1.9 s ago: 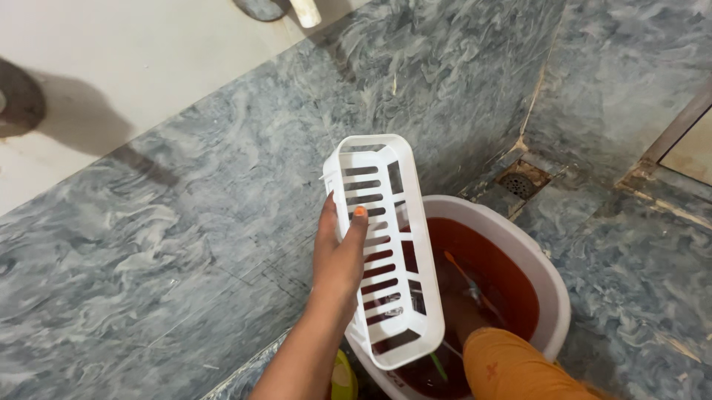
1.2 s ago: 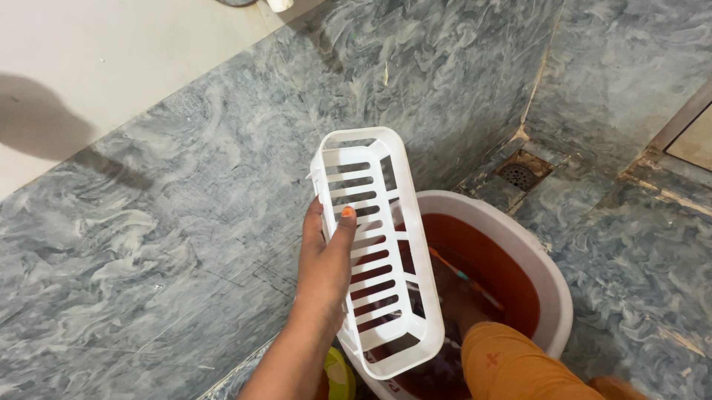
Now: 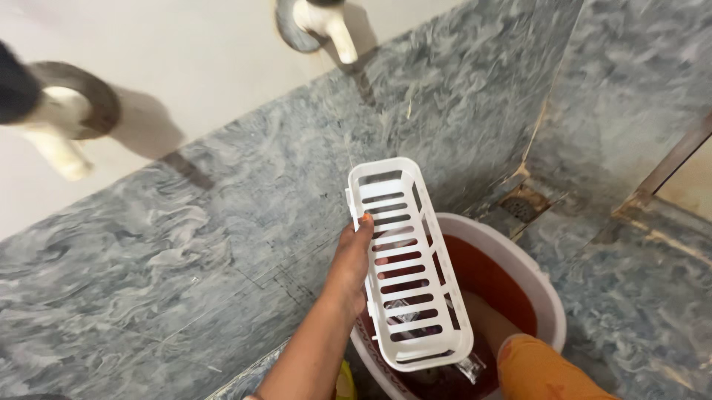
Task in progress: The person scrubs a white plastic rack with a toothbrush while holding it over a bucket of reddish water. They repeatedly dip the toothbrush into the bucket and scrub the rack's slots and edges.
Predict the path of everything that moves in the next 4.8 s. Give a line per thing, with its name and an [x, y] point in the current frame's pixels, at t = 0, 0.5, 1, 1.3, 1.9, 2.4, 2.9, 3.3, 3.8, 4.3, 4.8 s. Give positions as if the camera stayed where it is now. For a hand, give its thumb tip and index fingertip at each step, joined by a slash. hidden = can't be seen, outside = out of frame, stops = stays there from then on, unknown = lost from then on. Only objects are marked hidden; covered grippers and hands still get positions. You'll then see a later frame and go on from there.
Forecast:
white slotted plastic rack: [407, 264] [405, 245] [394, 248] [398, 257] [404, 245] [404, 245] [398, 238] [392, 235] [387, 231] [382, 228] [378, 224]
white toothbrush: hidden [461, 225] [399, 256] [408, 253] [399, 268] [408, 267] [423, 248] [415, 255] [418, 261] [424, 257] [419, 272]
left hand: [367, 213]/[378, 218] [373, 206]/[379, 211] [370, 213]/[363, 215] [377, 221]/[371, 221] [372, 217]/[364, 213] [371, 214]/[366, 206] [360, 213]/[359, 207] [349, 212]/[351, 208] [342, 213]/[342, 206] [337, 215]/[338, 208] [335, 216]/[335, 206]
right hand: [461, 297]/[447, 275] [478, 239]/[468, 228] [412, 267]/[404, 248] [419, 268]/[411, 250] [409, 282]/[397, 259] [424, 283]/[415, 260] [435, 273]/[428, 258] [436, 279]/[427, 265] [441, 274]/[432, 264] [448, 279]/[436, 270] [449, 286]/[437, 275]

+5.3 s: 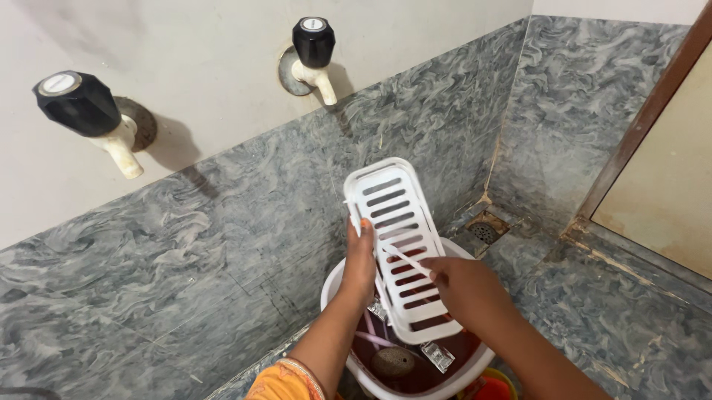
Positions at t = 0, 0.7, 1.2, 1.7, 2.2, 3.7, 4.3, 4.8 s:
white slotted plastic rack: [403, 251] [413, 257] [440, 262] [443, 271] [441, 275] [432, 277] [433, 277] [438, 273]
white toothbrush: [412, 262] [402, 268] [407, 245] [419, 235] [419, 237] [424, 226] [426, 224] [408, 238]
left hand: [366, 217]/[358, 208] [361, 226]/[396, 227] [385, 236]/[406, 236] [393, 242]/[400, 239] [390, 240]/[397, 236] [407, 239]/[383, 221] [405, 242]/[383, 222] [395, 238]/[391, 231]
right hand: [440, 285]/[425, 268] [430, 294]/[411, 269] [425, 270]/[414, 246] [432, 263]/[427, 235] [423, 268]/[415, 240] [433, 254]/[428, 224] [439, 259]/[433, 223] [430, 266]/[416, 236]

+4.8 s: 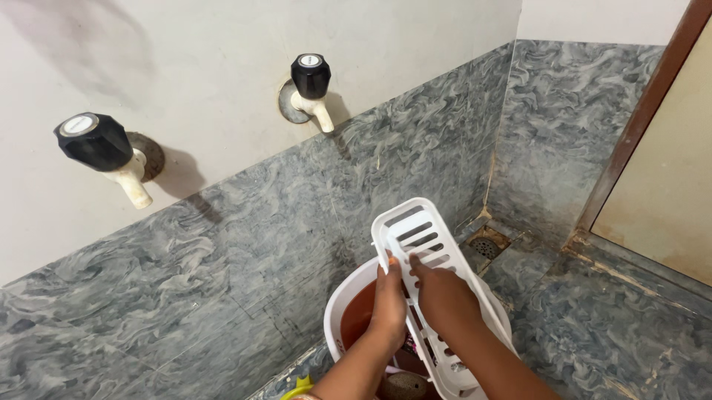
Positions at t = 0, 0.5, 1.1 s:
white slotted plastic rack: [436, 291] [436, 293] [393, 282]
left hand: [392, 257]/[389, 251] [387, 263]/[392, 254] [349, 246]/[358, 241]
right hand: [427, 284]/[412, 255] [416, 281]/[408, 255] [420, 293]/[413, 273]

